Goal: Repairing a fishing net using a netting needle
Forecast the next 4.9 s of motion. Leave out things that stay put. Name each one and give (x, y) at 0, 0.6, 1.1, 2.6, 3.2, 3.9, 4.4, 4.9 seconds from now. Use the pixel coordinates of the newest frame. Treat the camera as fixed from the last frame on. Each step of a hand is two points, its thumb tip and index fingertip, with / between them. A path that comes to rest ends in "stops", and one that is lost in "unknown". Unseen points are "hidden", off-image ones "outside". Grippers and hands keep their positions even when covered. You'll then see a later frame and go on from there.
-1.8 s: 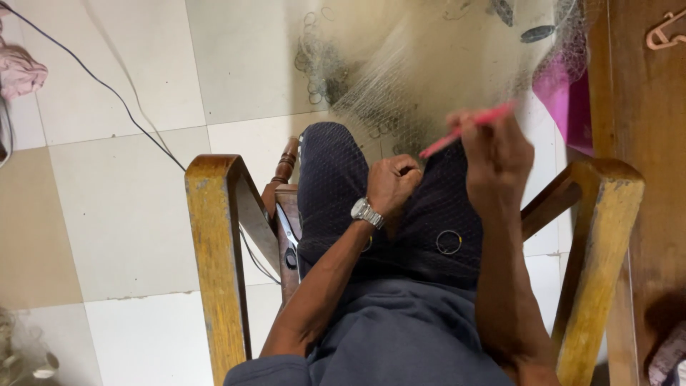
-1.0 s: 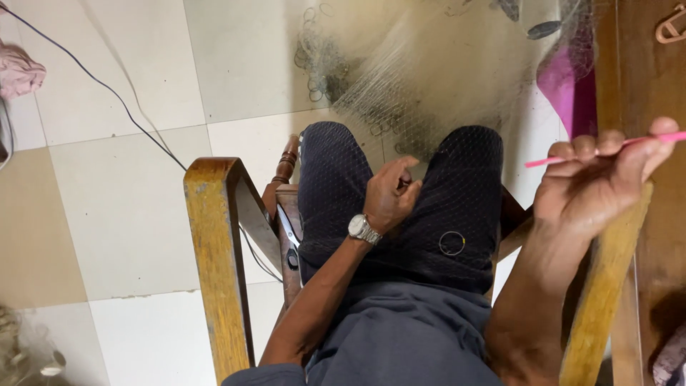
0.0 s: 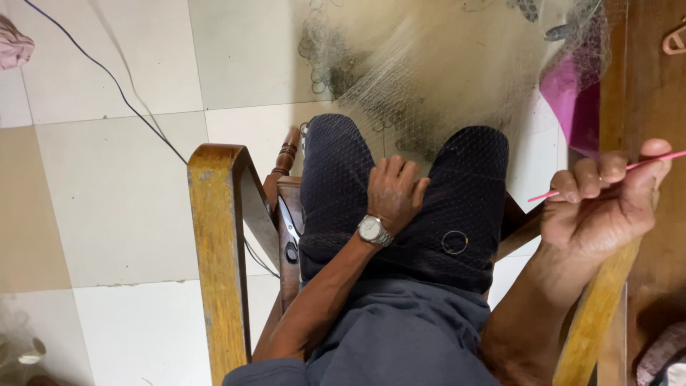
pink netting needle: (611, 176) (593, 139) (601, 74) (451, 175) (430, 168) (402, 183) (405, 253) (573, 203)
left hand: (427, 175)/(413, 177) (421, 183)/(415, 175) (424, 179)/(419, 182) (414, 159)/(420, 160) (408, 152)/(411, 153) (410, 158)/(414, 158) (405, 165)/(410, 162) (406, 194)/(408, 183)
right hand: (657, 165)/(652, 145) (614, 131)/(614, 113) (599, 80)/(585, 64) (454, 176)/(452, 171) (433, 168)/(434, 165) (396, 187)/(394, 195) (403, 263)/(395, 262) (576, 197)/(588, 201)

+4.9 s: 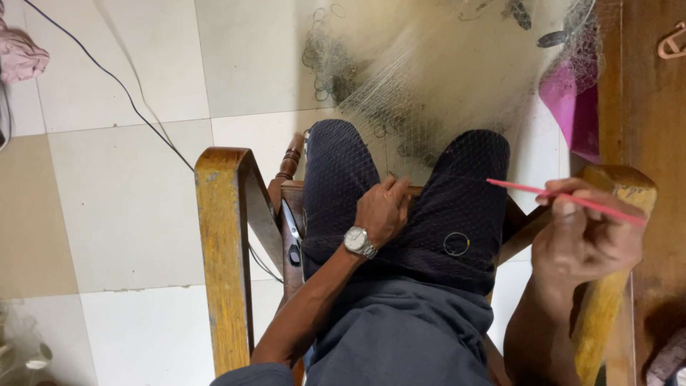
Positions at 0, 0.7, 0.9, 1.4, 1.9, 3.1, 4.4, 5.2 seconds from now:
pink netting needle: (566, 199) (548, 145) (594, 141) (618, 101) (588, 180) (466, 173) (469, 185) (484, 162)
translucent fishing net: (426, 73) (434, 74) (431, 75) (436, 78) (444, 80) (452, 81) stops
left hand: (406, 196)/(408, 185) (405, 202)/(406, 196) (408, 200)/(405, 197) (401, 205)/(404, 200) (425, 182)/(438, 165) (426, 177)/(436, 170) (433, 170)/(443, 166) (429, 178)/(443, 166)
right hand: (568, 194)/(580, 198) (544, 135)/(559, 151) (605, 139)/(620, 144) (624, 82)/(633, 94) (588, 168)/(584, 166) (446, 154)/(444, 160) (469, 192)/(463, 178) (469, 158)/(476, 154)

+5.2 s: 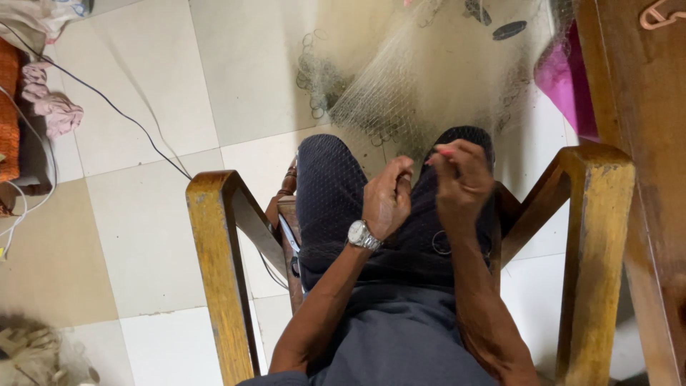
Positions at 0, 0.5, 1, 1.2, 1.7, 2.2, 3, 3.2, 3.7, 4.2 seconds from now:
pink netting needle: (446, 154) (537, 187) (488, 242) (487, 249) (471, 269) (379, 272) (441, 135) (442, 161) (431, 173) (407, 159)
translucent fishing net: (411, 84) (415, 85) (417, 87) (415, 88) (421, 88) (425, 87) (411, 77) (409, 81) stops
left hand: (402, 177)/(412, 163) (402, 181)/(414, 172) (404, 185)/(415, 177) (406, 187)/(416, 178) (425, 190)/(426, 184) (432, 185)/(428, 181) (413, 175)/(412, 173) stops
right hand: (432, 153)/(436, 148) (532, 189)/(529, 181) (477, 245)/(480, 238) (479, 256)/(478, 250) (465, 273)/(457, 264) (381, 275)/(376, 266) (453, 133)/(445, 133) (452, 163)/(444, 158) (437, 173)/(433, 171) (417, 161)/(414, 148)

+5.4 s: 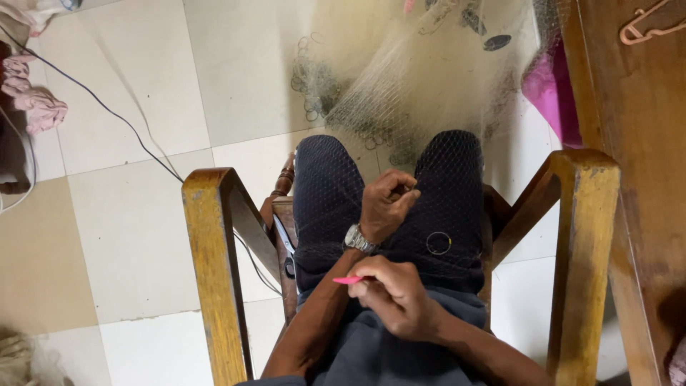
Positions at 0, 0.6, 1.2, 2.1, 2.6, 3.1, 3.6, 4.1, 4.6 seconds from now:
pink netting needle: (357, 280) (343, 283) (350, 293) (444, 163) (436, 171) (404, 163) (344, 255) (313, 302) (397, 244)
translucent fishing net: (407, 88) (410, 88) (407, 90) (410, 83) (412, 84) (409, 86) (409, 87) (407, 96) (423, 89)
left hand: (417, 191)/(413, 188) (407, 191)/(406, 187) (414, 190)/(411, 186) (408, 163)/(410, 170) (403, 165)/(406, 172) (400, 169)/(402, 170) (406, 159)/(406, 179) (395, 172)/(400, 187) (381, 201)/(382, 195)
right hand: (357, 288)/(350, 281) (347, 289)/(337, 285) (352, 297)/(345, 293) (450, 163)/(446, 160) (438, 170)/(436, 167) (403, 163)/(403, 157) (340, 269)/(326, 261) (314, 298)/(296, 303) (397, 246)/(396, 243)

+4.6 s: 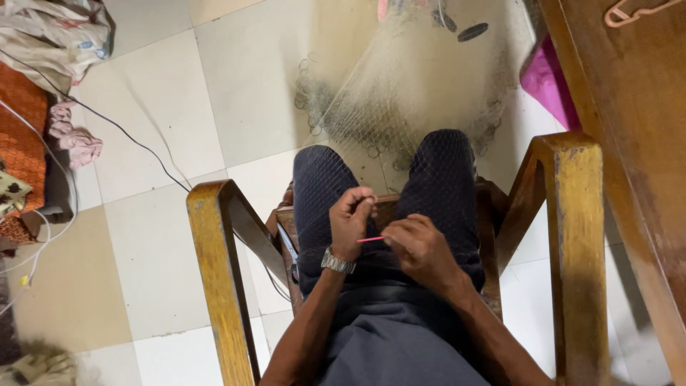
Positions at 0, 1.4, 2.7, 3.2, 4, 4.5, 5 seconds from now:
pink netting needle: (384, 238) (440, 242) (452, 226) (464, 213) (438, 233) (495, 192) (564, 127)
translucent fishing net: (399, 90) (394, 82) (391, 82) (383, 87) (386, 80) (389, 51) (389, 46)
left hand: (371, 200)/(371, 193) (403, 182)/(408, 180) (397, 177)/(400, 171) (399, 180)/(402, 174) (402, 165)/(404, 159) (385, 171)/(386, 170) (390, 176)/(392, 176)
right hand: (384, 239)/(383, 238) (444, 248)/(442, 249) (447, 228)/(445, 236) (457, 218)/(451, 231) (434, 237)/(440, 239) (485, 195)/(475, 203) (556, 134)/(555, 119)

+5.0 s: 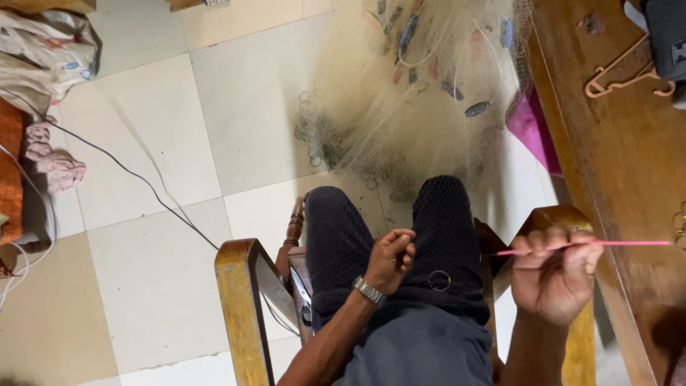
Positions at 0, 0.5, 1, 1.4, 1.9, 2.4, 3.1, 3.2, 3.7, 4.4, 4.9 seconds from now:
pink netting needle: (584, 246) (487, 212) (446, 206) (439, 209) (444, 197) (438, 202) (435, 206) (428, 206) (439, 199) (431, 210) (413, 216)
left hand: (410, 237)/(411, 236) (407, 229)/(409, 226) (411, 229)/(411, 225) (409, 228)/(409, 224) (402, 230)/(402, 226) (402, 232)/(403, 228) (402, 232)/(402, 228) (402, 232)/(402, 228) (404, 232)/(404, 228) (402, 232)/(403, 229) (387, 228)/(387, 224)
right hand: (577, 248)/(578, 239) (492, 219)/(485, 212) (453, 208)/(451, 206) (446, 208)/(445, 213) (453, 195)/(455, 201) (444, 198)/(446, 205) (442, 201)/(442, 209) (431, 200)/(434, 207) (446, 193)/(447, 201) (438, 202)/(439, 210) (416, 211)/(418, 209)

